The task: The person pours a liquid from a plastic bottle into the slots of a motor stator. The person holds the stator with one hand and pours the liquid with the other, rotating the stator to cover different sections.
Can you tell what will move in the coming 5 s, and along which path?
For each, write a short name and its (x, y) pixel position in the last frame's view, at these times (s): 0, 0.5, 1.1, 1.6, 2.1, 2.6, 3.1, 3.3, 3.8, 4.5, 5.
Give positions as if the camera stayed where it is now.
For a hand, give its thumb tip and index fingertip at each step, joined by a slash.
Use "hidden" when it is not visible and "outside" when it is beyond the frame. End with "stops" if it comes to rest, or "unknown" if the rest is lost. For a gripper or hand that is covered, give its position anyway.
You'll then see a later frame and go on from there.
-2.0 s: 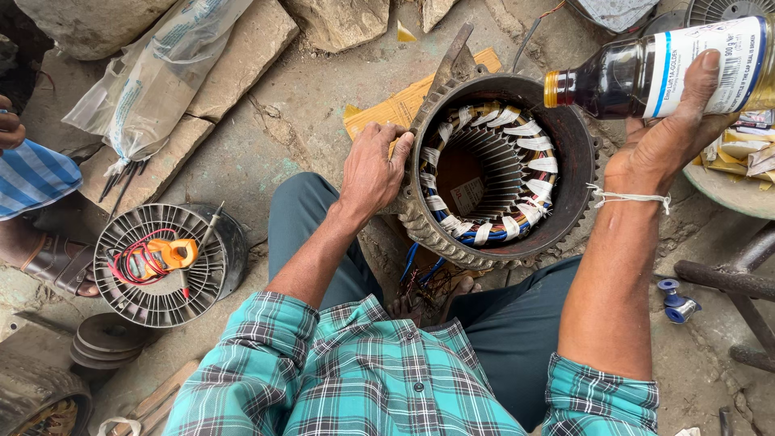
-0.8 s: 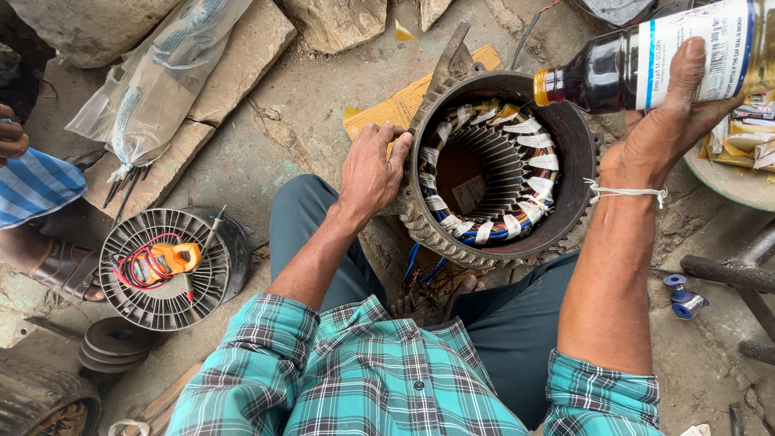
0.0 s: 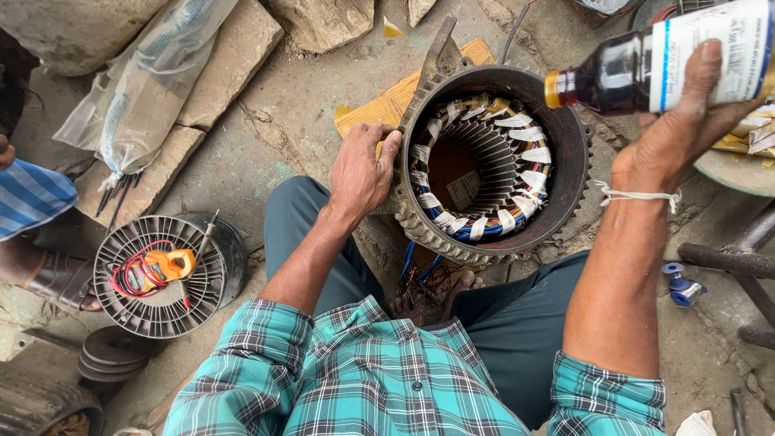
plastic varnish bottle with white and blue label: (670, 65) (668, 68) (656, 74) (653, 75) (647, 78) (643, 83) (640, 84) (646, 83) (645, 81) (654, 89) (660, 87)
left hand: (398, 136)/(391, 133) (394, 137)/(390, 131) (391, 150)/(385, 146) (388, 154)/(381, 151) (390, 154)/(383, 151) (387, 152)/(381, 150) stops
right hand: (697, 69)/(753, 57) (692, 66)/(763, 59) (664, 71)/(726, 72) (662, 69)/(712, 63) (658, 77)/(719, 75) (647, 84)/(717, 84) (646, 86)/(711, 84) (656, 78)/(722, 74) (650, 79)/(700, 76) (681, 86)/(738, 88) (686, 89)/(750, 81)

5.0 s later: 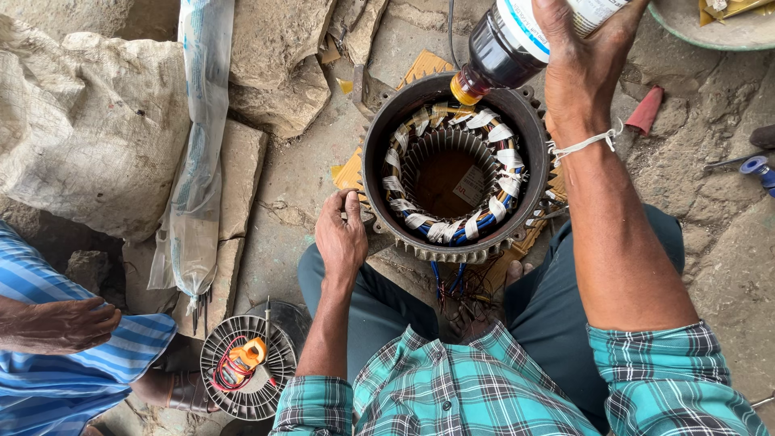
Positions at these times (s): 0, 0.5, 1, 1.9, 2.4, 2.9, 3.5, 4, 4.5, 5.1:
plastic varnish bottle with white and blue label: (539, 22) (544, 18) (563, 19) outside outside outside outside outside (604, 1) (596, 14)
right hand: (547, 18)/outside (552, 19)/outside (573, 31)/outside outside outside outside outside outside outside (614, 7)/outside

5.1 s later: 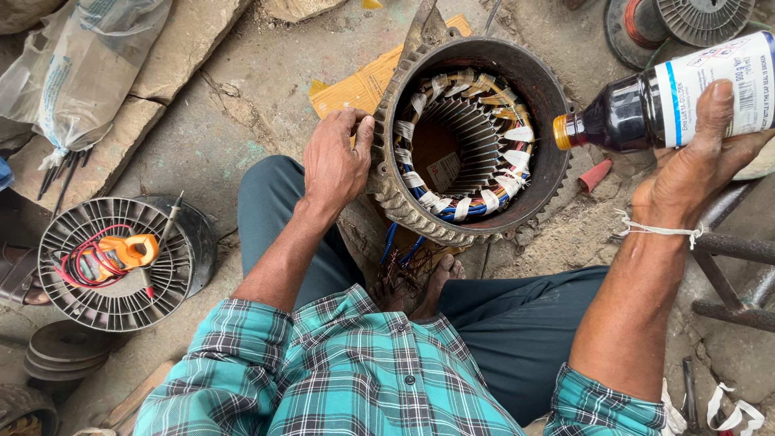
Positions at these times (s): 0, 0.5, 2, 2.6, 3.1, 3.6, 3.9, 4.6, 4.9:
plastic varnish bottle with white and blue label: (678, 102) (675, 88) (697, 105) (696, 118) (695, 118) (689, 130) (684, 123) (669, 121) (669, 125)
right hand: (708, 107)/(760, 96) (706, 96)/(761, 89) (731, 109)/outside (729, 117)/outside (721, 122)/outside (722, 123)/(768, 111) (710, 130)/(748, 107) (697, 121)/(731, 104) (691, 125)/(727, 105)

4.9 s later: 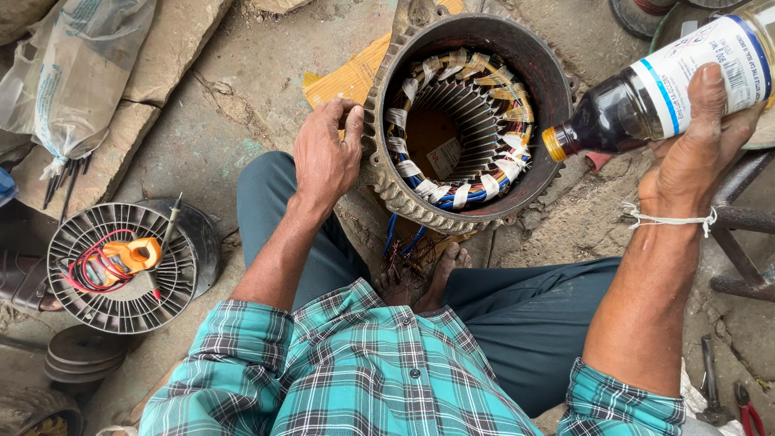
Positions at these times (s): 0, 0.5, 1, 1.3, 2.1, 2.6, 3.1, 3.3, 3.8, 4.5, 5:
plastic varnish bottle with white and blue label: (673, 92) (666, 114) (668, 116) (682, 109) (689, 103) (687, 108) (683, 109) (681, 113) (686, 122) stops
right hand: (696, 91)/(737, 65) (704, 106)/(729, 77) (701, 114)/(733, 89) (720, 111)/(746, 89) (717, 109)/(766, 90) (720, 102)/(773, 85) (719, 104)/outside (720, 108)/(770, 87) (721, 118)/(768, 99) (710, 126)/(771, 108) (719, 129)/(771, 110)

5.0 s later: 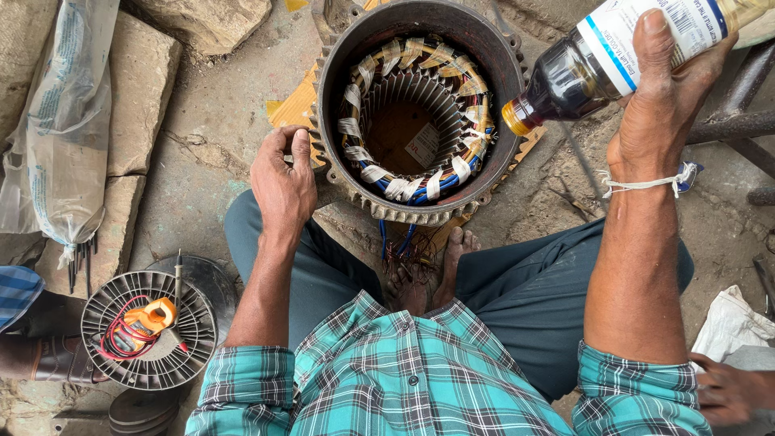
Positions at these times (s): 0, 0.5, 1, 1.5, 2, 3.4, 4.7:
plastic varnish bottle with white and blue label: (622, 48) (614, 50) (601, 62) (597, 58) (580, 74) (485, 107) (564, 149)
left hand: (302, 132)/(301, 132) (302, 132)/(300, 132) (302, 134)/(297, 132) (302, 134)/(298, 132) (303, 134)/(299, 132) (300, 141)/(298, 140) (302, 150)/(301, 152)
right hand: (648, 44)/(709, 1) (638, 46)/(699, 8) (623, 55)/(670, 7) (619, 58)/(670, 5) (604, 68)/(631, 21) (493, 105)/(525, 39) (597, 156)/(602, 118)

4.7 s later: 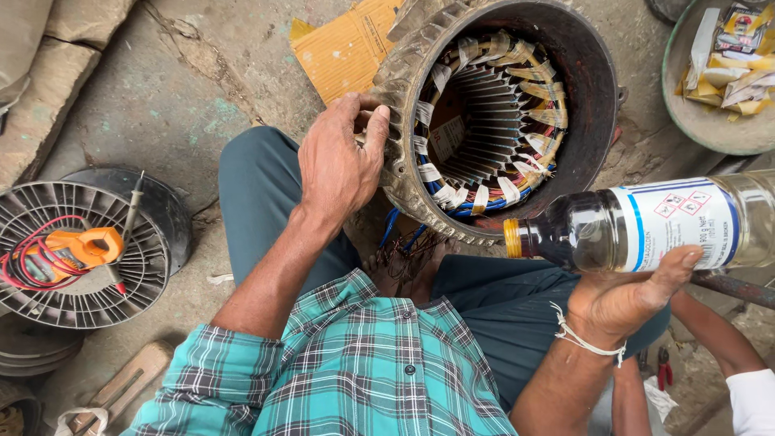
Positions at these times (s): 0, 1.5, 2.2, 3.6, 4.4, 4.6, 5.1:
plastic varnish bottle with white and blue label: (648, 228) (638, 241) (664, 250) (697, 239) (702, 242) (689, 240) (690, 235)
right hand: (699, 262)/(688, 211) (676, 273)/(694, 229) (704, 287)/(724, 244) (727, 283)/(758, 227) (732, 295)/(762, 246) (718, 290)/(748, 234) (724, 278)/(747, 232)

